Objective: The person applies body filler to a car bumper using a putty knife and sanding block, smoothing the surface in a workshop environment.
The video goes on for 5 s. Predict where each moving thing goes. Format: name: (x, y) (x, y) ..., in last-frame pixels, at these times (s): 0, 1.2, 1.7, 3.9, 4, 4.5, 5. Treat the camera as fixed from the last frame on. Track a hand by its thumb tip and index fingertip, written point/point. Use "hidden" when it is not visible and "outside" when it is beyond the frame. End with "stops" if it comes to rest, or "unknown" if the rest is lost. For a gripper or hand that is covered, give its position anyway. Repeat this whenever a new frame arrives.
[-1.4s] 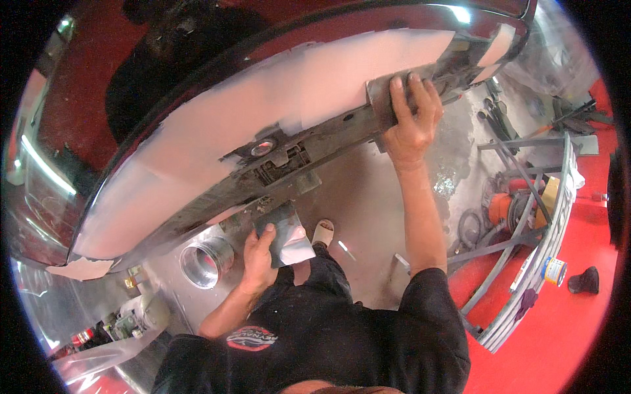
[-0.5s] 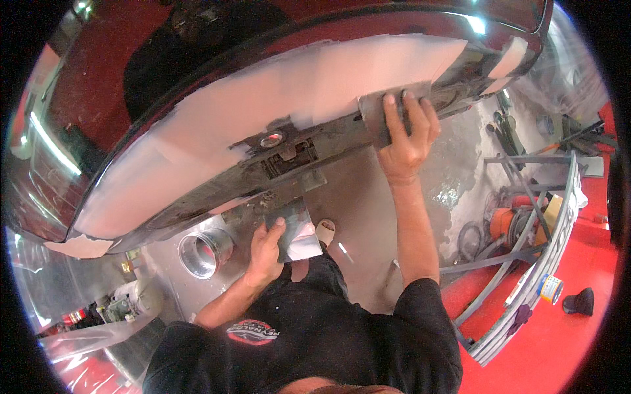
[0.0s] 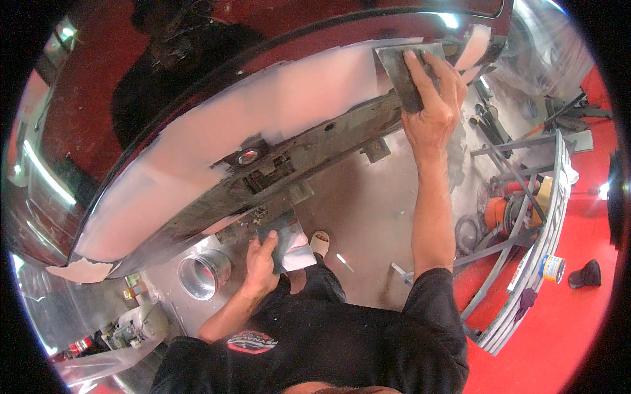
metal filler spreader blade: (406, 71) (417, 62) (350, 172) (301, 159) (342, 173) (435, 65) (351, 86)
square metal plate with filler: (288, 242) (285, 242) (291, 228) (224, 248) (225, 248) (228, 247) (230, 246)
left hand: (274, 233)/(279, 227) (271, 233)/(277, 226) (265, 219)/(277, 212) (208, 230)/(231, 221) (208, 230)/(231, 221) (212, 232)/(232, 220) (214, 230)/(236, 220)
right hand: (403, 85)/(406, 56) (422, 88)/(423, 51) (353, 201)/(352, 170) (300, 178)/(313, 146) (335, 171)/(350, 141) (429, 85)/(446, 55) (343, 109)/(365, 63)

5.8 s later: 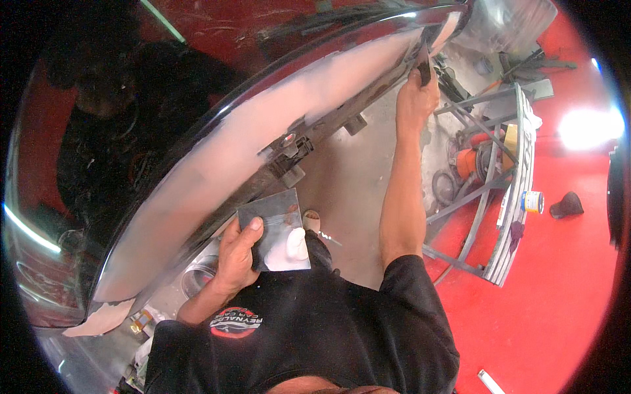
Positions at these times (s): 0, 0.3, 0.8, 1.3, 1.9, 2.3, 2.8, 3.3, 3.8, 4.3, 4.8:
metal filler spreader blade: (423, 59) (401, 62) (315, 129) (382, 82) (338, 209) (369, 250) (355, 230) (328, 259) (300, 252) (215, 337) (243, 334)
square metal plate with filler: (275, 231) (280, 230) (273, 228) (275, 224) (303, 197) (319, 207) (325, 219) (291, 238) (198, 308) (183, 327) (229, 340)
left hand: (258, 220)/(269, 206) (263, 217)/(273, 204) (258, 216)/(270, 203) (252, 214)/(266, 200) (300, 206)/(307, 202) (300, 200)/(305, 186) (316, 232)/(315, 215) (278, 237)/(287, 223) (177, 304)/(185, 287) (179, 331)/(181, 319) (212, 337)/(216, 325)
right hand: (415, 75)/(425, 58) (393, 76)/(406, 52) (332, 152)/(336, 111) (378, 98)/(391, 72) (350, 223)/(335, 203) (367, 265)/(358, 257) (370, 232)/(344, 229) (341, 270)/(324, 270) (305, 261)/(300, 244) (232, 341)/(207, 341) (259, 342)/(242, 346)

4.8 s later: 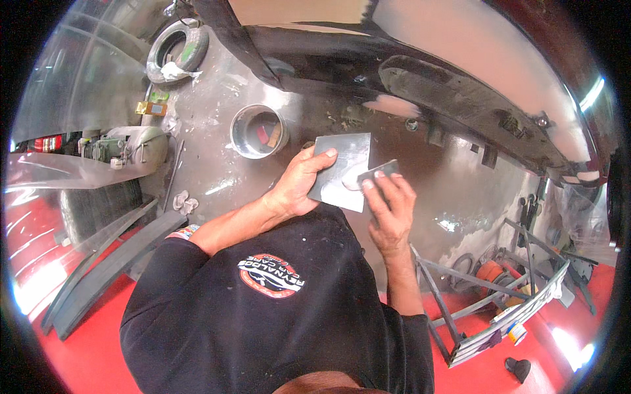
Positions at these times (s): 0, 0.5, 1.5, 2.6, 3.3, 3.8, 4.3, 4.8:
metal filler spreader blade: (377, 179) (399, 215) (249, 173) (273, 189) (273, 182) (271, 160) (300, 148) (247, 139)
square metal plate with filler: (340, 170) (337, 161) (221, 105) (189, 105) (215, 120) (210, 94) (213, 105) (256, 114)
left hand: (333, 148)/(347, 144) (328, 142)/(338, 138) (213, 99)/(220, 94) (188, 91)/(200, 92) (223, 103)/(230, 118) (219, 80)/(222, 93) (222, 90)/(226, 104) (260, 99)/(271, 104)
right hand: (369, 204)/(363, 187) (402, 229)/(417, 201) (252, 191)/(248, 171) (271, 195)/(289, 190) (273, 187)/(284, 180) (275, 166)/(288, 163) (299, 158)/(313, 149) (242, 153)/(243, 140)

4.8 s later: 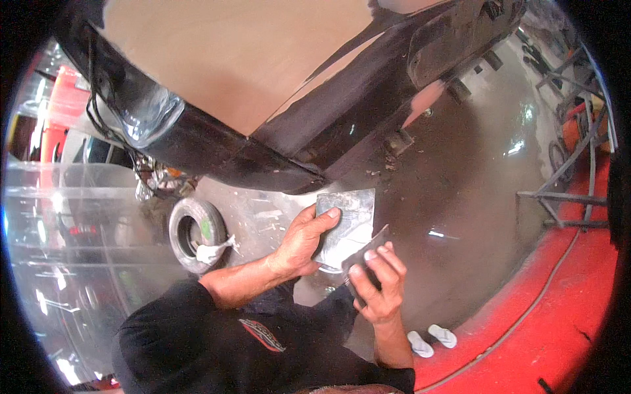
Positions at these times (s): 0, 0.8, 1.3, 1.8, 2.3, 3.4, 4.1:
metal filler spreader blade: (365, 258) (403, 283) (378, 286) (418, 210) (377, 133) (334, 116) (328, 116)
square metal plate with filler: (345, 227) (375, 237) (312, 264) (289, 278) (305, 285) stops
left hand: (336, 208)/(347, 203) (358, 222)/(371, 213) (302, 272)/(313, 245) (274, 270)/(278, 263) (291, 280)/(295, 274) stops
right hand: (370, 276)/(364, 263) (411, 304)/(402, 293) (387, 313)/(357, 297) (450, 214)/(426, 187) (366, 146)/(363, 118) (327, 134)/(311, 112) (322, 131)/(303, 118)

